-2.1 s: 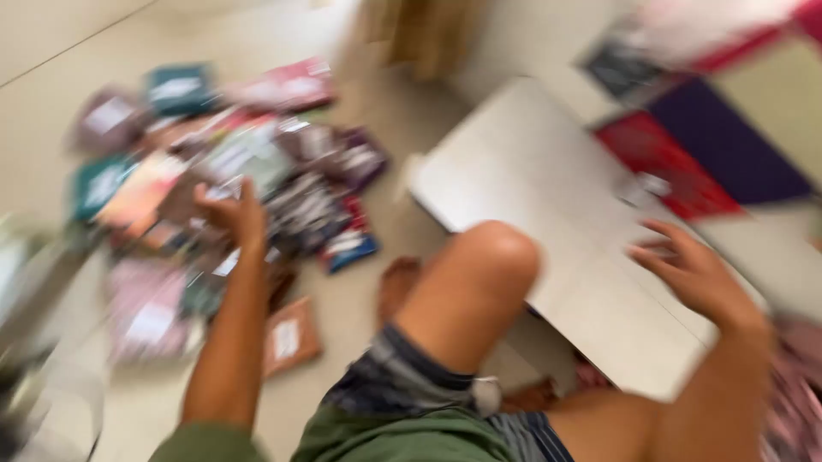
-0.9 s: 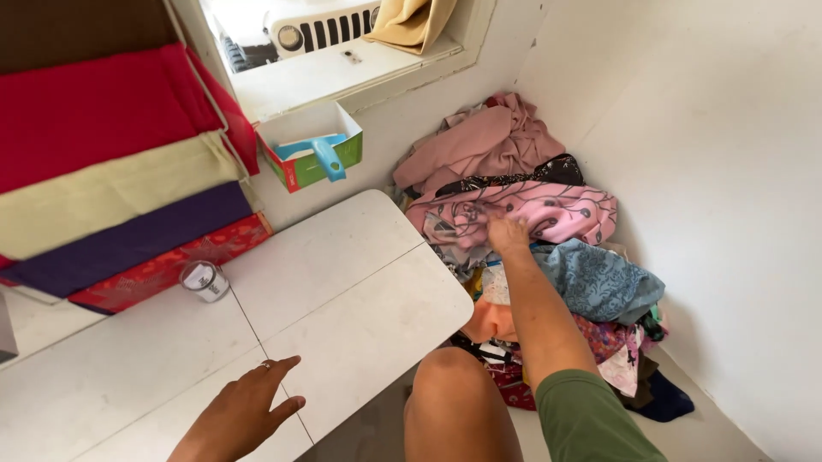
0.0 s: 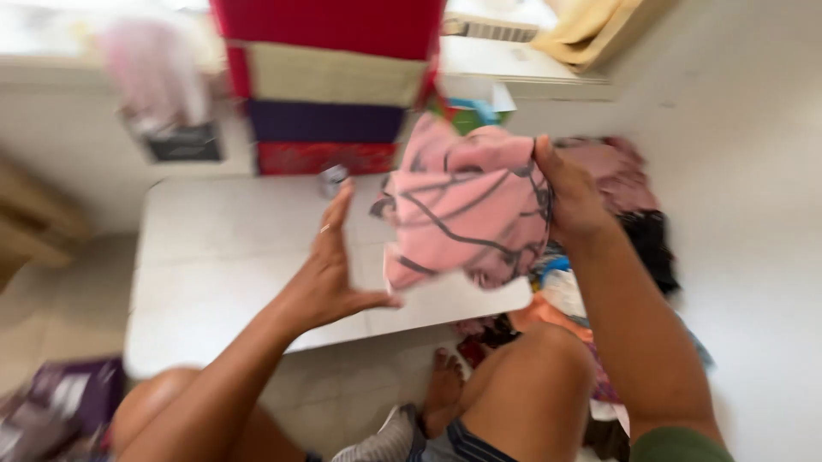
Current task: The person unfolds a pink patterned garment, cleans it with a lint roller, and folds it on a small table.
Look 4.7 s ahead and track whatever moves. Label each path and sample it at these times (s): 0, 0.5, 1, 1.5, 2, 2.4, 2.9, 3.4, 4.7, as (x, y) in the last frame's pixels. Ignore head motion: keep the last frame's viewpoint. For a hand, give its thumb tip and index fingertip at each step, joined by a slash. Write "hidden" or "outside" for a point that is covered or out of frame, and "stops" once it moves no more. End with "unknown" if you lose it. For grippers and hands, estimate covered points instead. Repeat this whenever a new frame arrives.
pink patterned scarf: (465, 205) (345, 287) (347, 251) (362, 248) (351, 261) (356, 256) (375, 258) (381, 245) (366, 259)
left hand: (398, 305)/(347, 191) (326, 202)/(342, 211) (320, 212)/(319, 212) (298, 208)/(283, 197) (306, 194)/(320, 205) (309, 199)/(305, 211) (341, 230)/(342, 200) (301, 206)/(305, 202) (358, 234)/(362, 218)
right hand: (541, 143)/(474, 150) (369, 284)/(378, 214) (413, 188)/(420, 218) (412, 234)/(410, 212) (365, 308)/(364, 213) (392, 208)/(402, 231) (429, 174)/(402, 212) (463, 166)/(456, 170) (380, 208)/(376, 211)

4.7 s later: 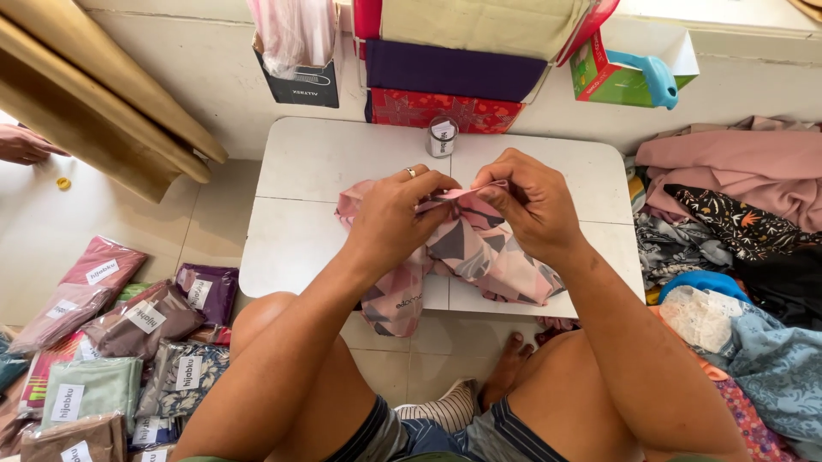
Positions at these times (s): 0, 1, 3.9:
pink patterned scarf: (452, 246) (457, 243) (435, 256)
left hand: (448, 209)/(456, 192) (401, 266)/(404, 162) (419, 180)/(427, 163)
right hand: (479, 185)/(473, 187) (626, 147)/(625, 142) (560, 213)/(603, 147)

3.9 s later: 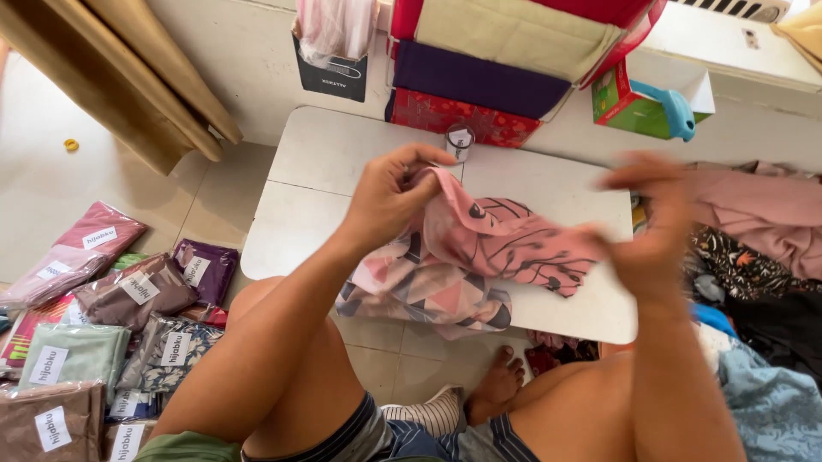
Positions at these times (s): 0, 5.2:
pink patterned scarf: (450, 257) (484, 252)
left hand: (440, 181)/(451, 164) (406, 197)/(406, 197)
right hand: (578, 225)/(627, 165) outside

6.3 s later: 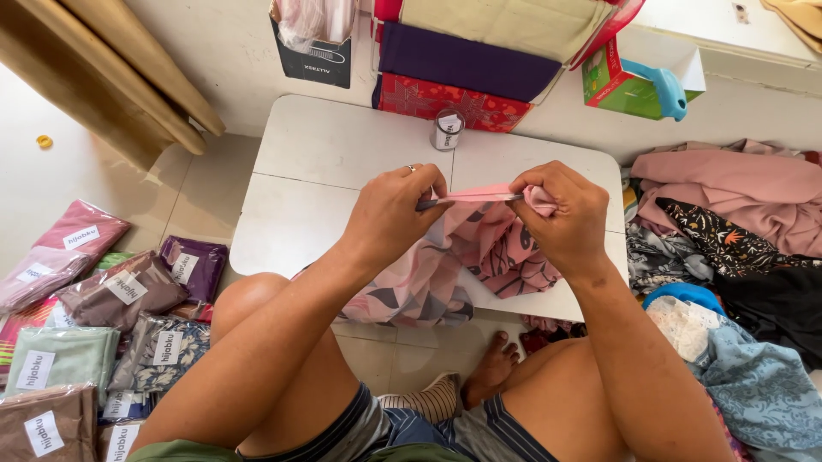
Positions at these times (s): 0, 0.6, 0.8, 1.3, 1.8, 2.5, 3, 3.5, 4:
pink patterned scarf: (450, 257) (454, 258) (453, 254) (441, 250) (443, 227) (486, 227) (510, 230) (513, 230) (474, 244)
left hand: (443, 207)/(438, 196) (464, 234)/(470, 231) (457, 219)/(458, 214) (427, 167)/(422, 173) (399, 126)/(389, 135) (379, 183)/(384, 171) (409, 272)/(366, 268) (403, 235)/(374, 244) (423, 229)/(401, 231)
right hand: (502, 189)/(512, 192) (508, 188)/(520, 190) (517, 185)/(529, 185) (505, 215)/(507, 212) (560, 263)/(576, 246) (672, 171)/(683, 161) (706, 150)/(718, 142) (719, 155)/(731, 153) (555, 219)/(580, 144)

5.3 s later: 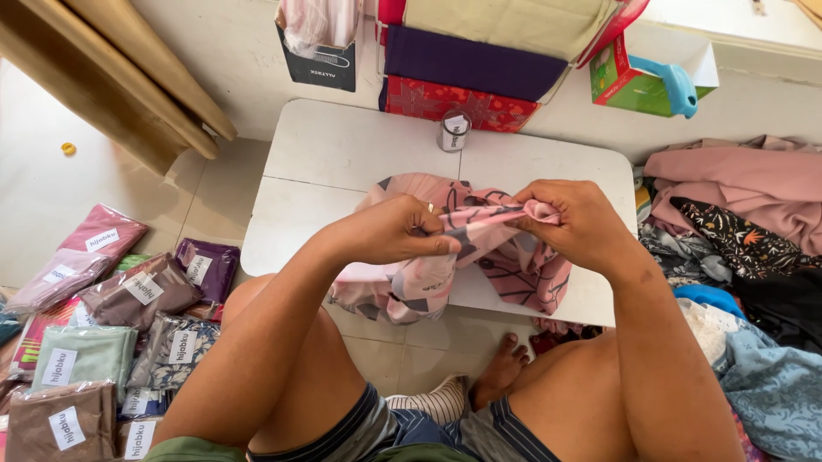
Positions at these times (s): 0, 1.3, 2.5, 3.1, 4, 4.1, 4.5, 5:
pink patterned scarf: (460, 246) (470, 240) (463, 236) (474, 242) (473, 223) (478, 222) (456, 226) (482, 246)
left hand: (450, 249)/(418, 261) (432, 265)/(395, 260) (389, 222)/(376, 207) (427, 253)/(423, 245) (411, 161)/(378, 80) (402, 168)/(408, 143) (330, 121)/(334, 130) (500, 237)/(500, 230)
right hand: (510, 221)/(515, 213) (539, 207)/(543, 207) (565, 200)/(568, 193) (570, 216)/(553, 197) (606, 193)/(596, 176) (598, 191)/(594, 177) (602, 189)/(627, 138) (516, 219)/(525, 188)

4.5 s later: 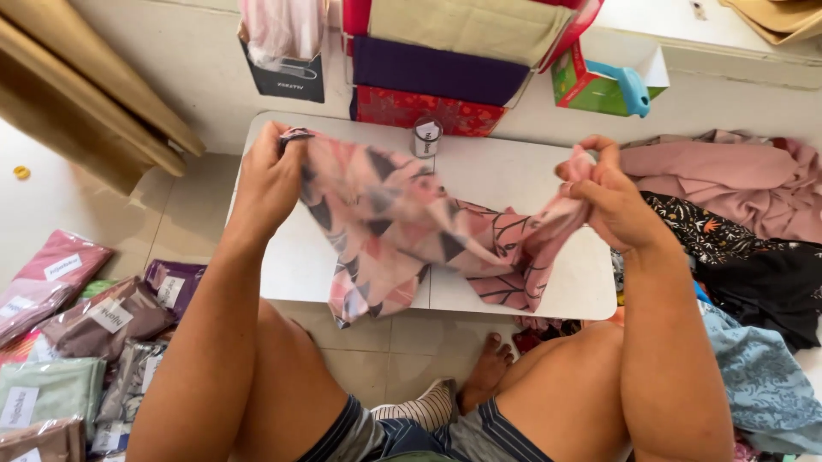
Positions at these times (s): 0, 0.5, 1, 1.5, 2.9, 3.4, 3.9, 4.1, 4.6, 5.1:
pink patterned scarf: (430, 231) (456, 249) (450, 244) (429, 219) (424, 235) (422, 234) (420, 232) (419, 233) (433, 221) (391, 250)
left hand: (300, 133)/(304, 142) (471, 240)/(471, 233) (436, 200)/(437, 188) (170, 118)/(184, 119) (410, 200)/(406, 193) (409, 198)/(408, 198) (415, 207)/(407, 204) (410, 218)/(405, 204) (422, 296)/(415, 297) (293, 252)/(274, 249)
right hand: (567, 188)/(587, 140) (487, 221)/(494, 191) (522, 187)/(526, 195) (733, 150)/(726, 152) (423, 207)/(424, 207) (437, 190)/(432, 213) (438, 183)/(410, 208) (477, 184)/(407, 210) (450, 249)/(427, 281) (422, 251)/(455, 254)

